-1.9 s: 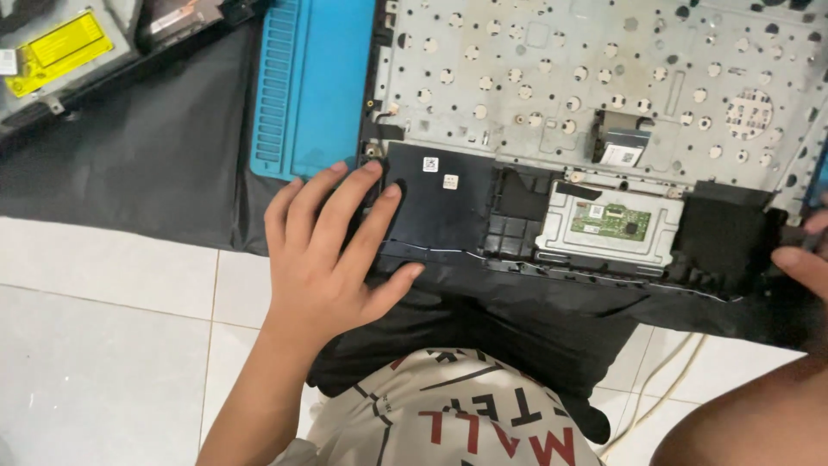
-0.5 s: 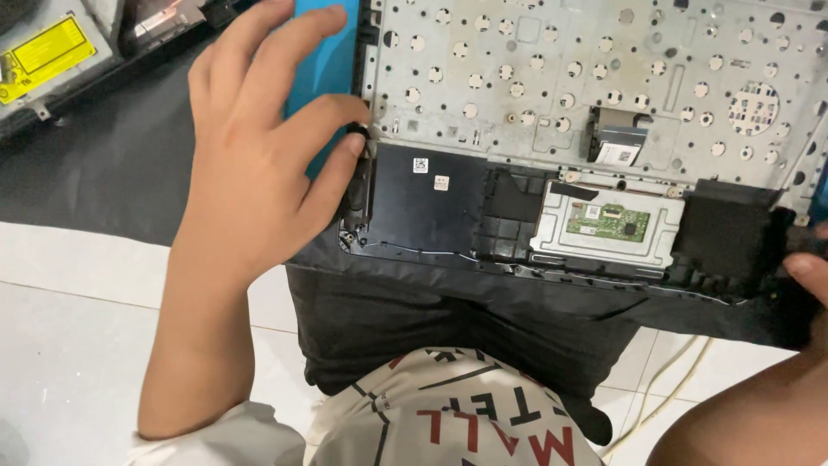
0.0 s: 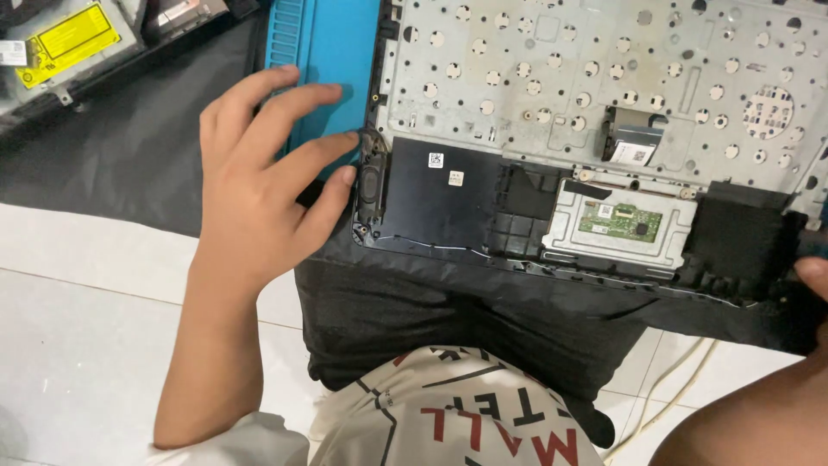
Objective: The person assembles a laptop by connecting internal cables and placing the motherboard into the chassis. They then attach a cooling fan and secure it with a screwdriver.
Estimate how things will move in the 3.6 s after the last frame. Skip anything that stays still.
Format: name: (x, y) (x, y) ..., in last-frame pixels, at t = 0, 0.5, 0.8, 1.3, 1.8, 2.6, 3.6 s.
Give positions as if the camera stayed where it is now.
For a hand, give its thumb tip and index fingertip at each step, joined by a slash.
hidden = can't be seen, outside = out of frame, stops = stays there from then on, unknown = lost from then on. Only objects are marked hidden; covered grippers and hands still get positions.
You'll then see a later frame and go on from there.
left hand: (346, 169)/(347, 146) (367, 177)/(381, 121) (332, 187)/(340, 139) (324, 186)/(329, 143) stops

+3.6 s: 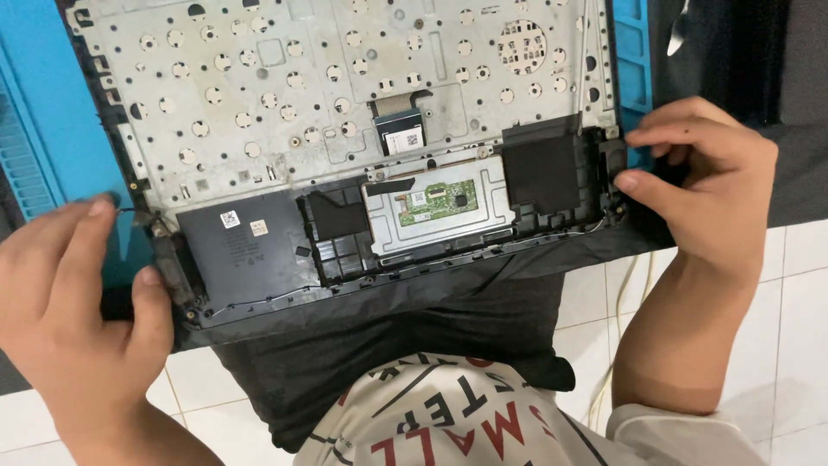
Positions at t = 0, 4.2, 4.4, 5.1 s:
left hand: (139, 277)/(109, 229) outside (90, 316)/outside (250, 187)/(271, 99)

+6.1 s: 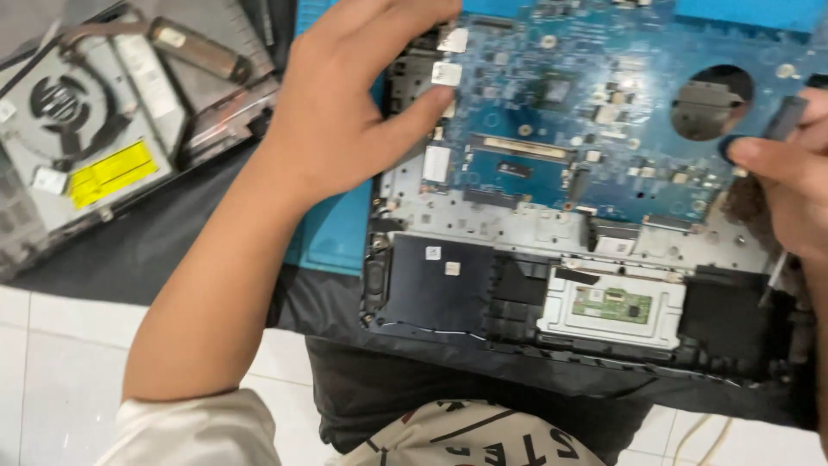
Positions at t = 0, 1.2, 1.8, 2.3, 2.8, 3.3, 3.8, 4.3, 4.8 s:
blue laptop motherboard: (599, 114) (561, 111) (548, 121) (545, 119) (537, 127) stops
left hand: (428, 96)/(442, 19) (392, 34)/(377, 34) (399, 49)/(388, 31) (391, 54)/(380, 42) (390, 72)/(378, 56) (377, 74)/(379, 63) (369, 68)/(370, 55) (363, 72)/(361, 57) (371, 76)/(375, 59)
right hand: (747, 157)/(747, 144) (721, 156)/(698, 130) (710, 155)/(703, 117) (710, 160)/(731, 92) (696, 165)/(713, 136) (677, 175)/(707, 144) (667, 221)/(679, 123) (674, 203)/(710, 144) (678, 192)/(716, 159)

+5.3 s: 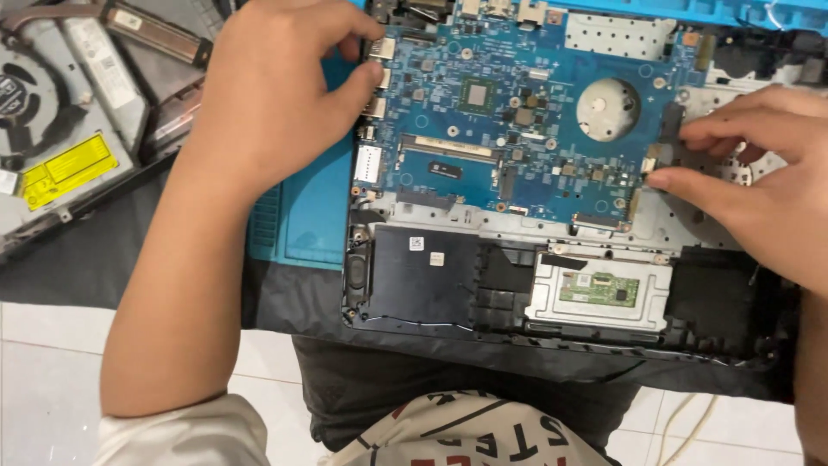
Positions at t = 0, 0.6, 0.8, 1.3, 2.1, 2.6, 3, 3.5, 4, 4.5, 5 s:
left hand: (367, 73)/(363, 48) (373, 73)/(370, 44) (375, 72)/(373, 45) (370, 72)/(362, 41) (384, 81)/(375, 53) (380, 70)/(373, 36) (376, 73)/(361, 43) (349, 54)/(352, 32) (353, 59)/(351, 35) (363, 75)/(356, 45) (362, 63)/(350, 41)
right hand: (659, 176)/(692, 131) (675, 174)/(712, 130) (663, 172)/(698, 123) (698, 168)/(721, 114) (656, 174)/(686, 126) (653, 180)/(680, 135) (679, 169)/(707, 126) (654, 182)/(692, 157) (652, 184)/(682, 142) (707, 141)/(728, 76) (683, 133)/(686, 109)

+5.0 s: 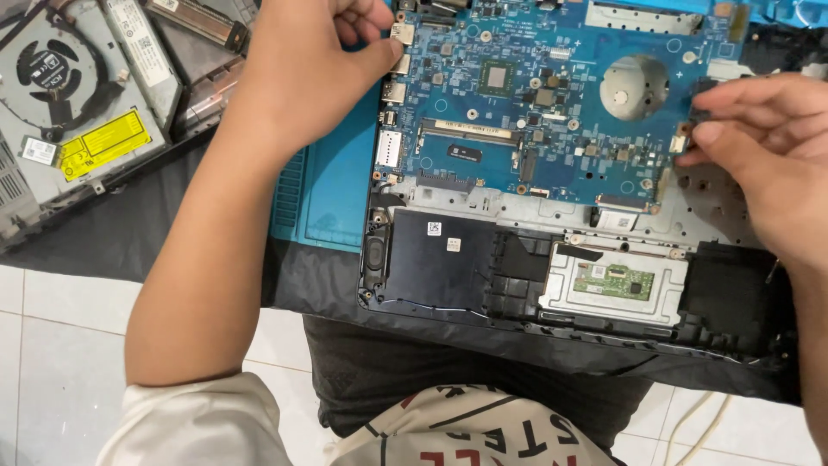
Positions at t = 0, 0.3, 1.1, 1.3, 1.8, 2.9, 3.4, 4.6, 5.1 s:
left hand: (389, 47)/(379, 25) (388, 48)/(376, 28) (381, 46)/(372, 19) (388, 47)/(377, 23) (389, 45)/(375, 15) (389, 70)/(387, 23) (382, 54)/(377, 32) unknown
right hand: (709, 124)/(713, 99) (688, 131)/(685, 96) (646, 236)/(681, 129) (657, 228)/(684, 136) (682, 194)/(675, 133) (662, 211)/(663, 116) (682, 198)/(687, 131) (676, 196)/(679, 140) (668, 243)/(669, 205)

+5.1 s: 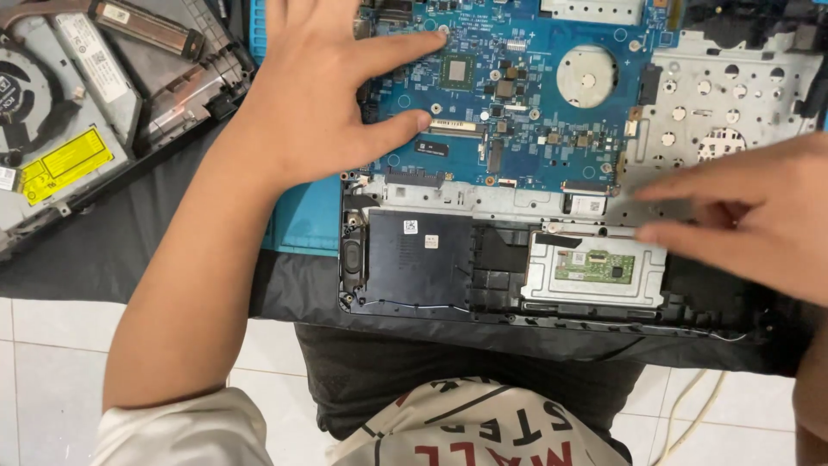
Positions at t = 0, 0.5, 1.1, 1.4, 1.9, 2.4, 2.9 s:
black ribbon cable with white label: (586, 203) (582, 207) (589, 204) (603, 194) (597, 199) (593, 194) (600, 184)
left hand: (415, 124)/(434, 44) (444, 200)/(473, 110) (438, 183)/(451, 121) (446, 182)/(452, 118) (446, 180)/(449, 115) (448, 184)/(451, 120) (447, 186)/(453, 122)
right hand: (644, 223)/(643, 185) (602, 246)/(567, 183) (595, 219)/(569, 191) (598, 229)/(578, 205) (588, 245)/(565, 211) (585, 237)/(599, 225) (596, 231)/(593, 212)

